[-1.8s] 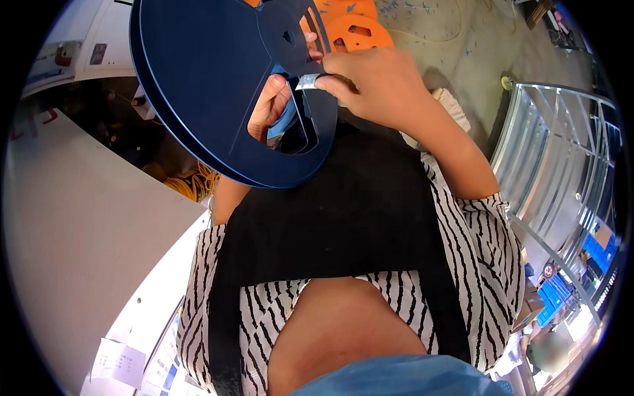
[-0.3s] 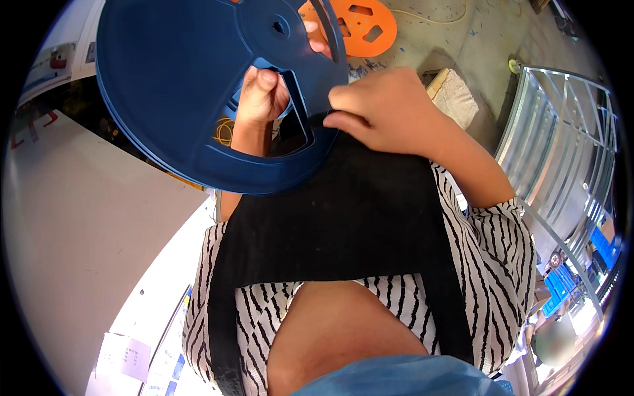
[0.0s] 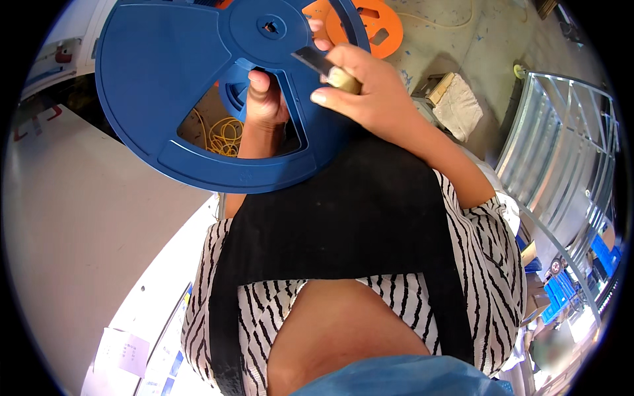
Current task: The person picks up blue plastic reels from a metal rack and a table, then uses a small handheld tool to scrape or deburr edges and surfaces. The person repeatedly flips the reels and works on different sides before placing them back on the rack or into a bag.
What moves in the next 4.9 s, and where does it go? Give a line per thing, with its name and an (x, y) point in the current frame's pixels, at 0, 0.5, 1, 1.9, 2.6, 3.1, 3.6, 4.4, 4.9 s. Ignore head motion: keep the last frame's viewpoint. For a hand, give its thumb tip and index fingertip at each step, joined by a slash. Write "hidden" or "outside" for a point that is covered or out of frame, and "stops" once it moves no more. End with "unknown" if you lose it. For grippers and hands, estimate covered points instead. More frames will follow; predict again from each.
blue plastic reel: (243, 61) (234, 67) (230, 63) (205, 54) (201, 61) (188, 61) (223, 46) (238, 61) (242, 62)
small wooden-handled scraper knife: (327, 69) (309, 77) (305, 78) (231, 25) (221, 65) outside outside outside outside
left hand: (249, 80)/(310, 19) (263, 85)/(301, 26) (268, 82)/(308, 27) (231, 107)/(247, 30) (233, 122)/(235, 41) (265, 73)/(254, 4) (204, 91)/(240, 0) (198, 82)/(231, 3) (195, 87)/(230, 7)
right hand: (317, 91)/(329, 74) (299, 98)/(318, 94) (301, 102)/(320, 95) (252, 30)/(277, 53) (257, 55)/(288, 83) outside/(323, 20) outside outside/(284, 6) (296, 2)/(285, 10)

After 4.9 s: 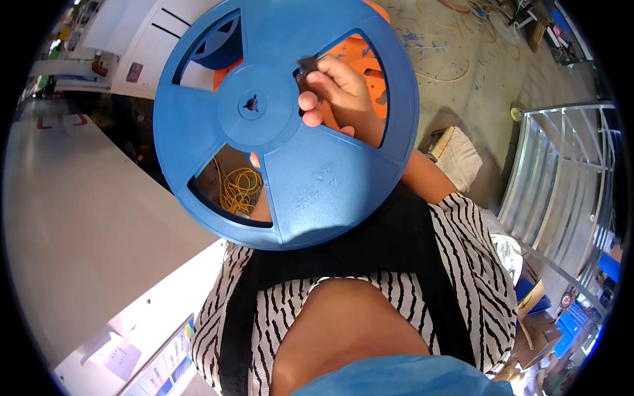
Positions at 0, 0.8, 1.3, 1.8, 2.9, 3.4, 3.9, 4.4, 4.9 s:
blue plastic reel: (275, 115) (245, 110) (267, 123) (284, 134) (282, 146) (370, 153) (527, 184) (537, 234) hidden
small wooden-handled scraper knife: (309, 67) (373, 107) (366, 112) (346, 122) (336, 114) (336, 114) hidden hidden hidden
stack of blue plastic reels: (300, 153) (300, 153) (300, 153) (300, 153) (304, 91) (475, 110) (548, 195) (564, 251) (577, 173)
left hand: (238, 128)/(269, 68) (254, 130)/(224, 101) (276, 142)/(245, 121) (294, 149)/(273, 130) (331, 160)/(321, 159) (331, 130)/(331, 119) (507, 179)/(509, 168) (535, 227)/(535, 224) (555, 165)/(538, 164)
right hand: (318, 71)/(310, 75) (384, 90)/(380, 96) (379, 100)/(376, 105) (355, 133)/(355, 129) (326, 144)/(322, 144) (320, 138)/(315, 118) (496, 208)/(522, 193) (527, 222)/(538, 229) (548, 163)/(542, 164)

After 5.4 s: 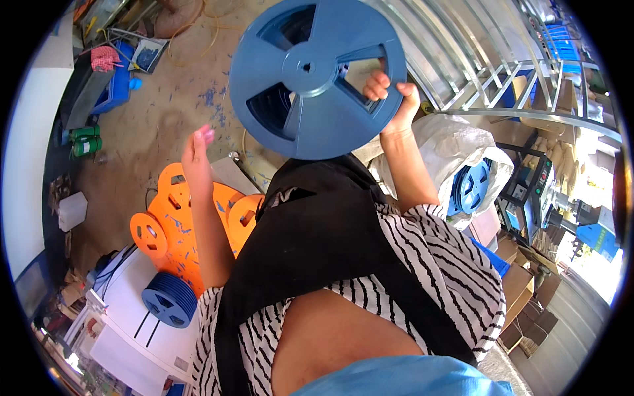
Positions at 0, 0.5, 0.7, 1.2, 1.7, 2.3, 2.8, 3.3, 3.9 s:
stack of blue plastic reels: (317, 75) outside outside outside outside (431, 1) outside outside (408, 14)
blue plastic reel: (311, 69) outside outside outside outside outside outside outside outside
left hand: (198, 131)/(209, 125) (203, 56)/(206, 48) outside outside outside outside outside outside outside
right hand: (404, 86)/(386, 62) (425, 4)/outside outside outside (459, 21)/(450, 16) (486, 56)/(488, 37) outside outside (448, 18)/(446, 21)

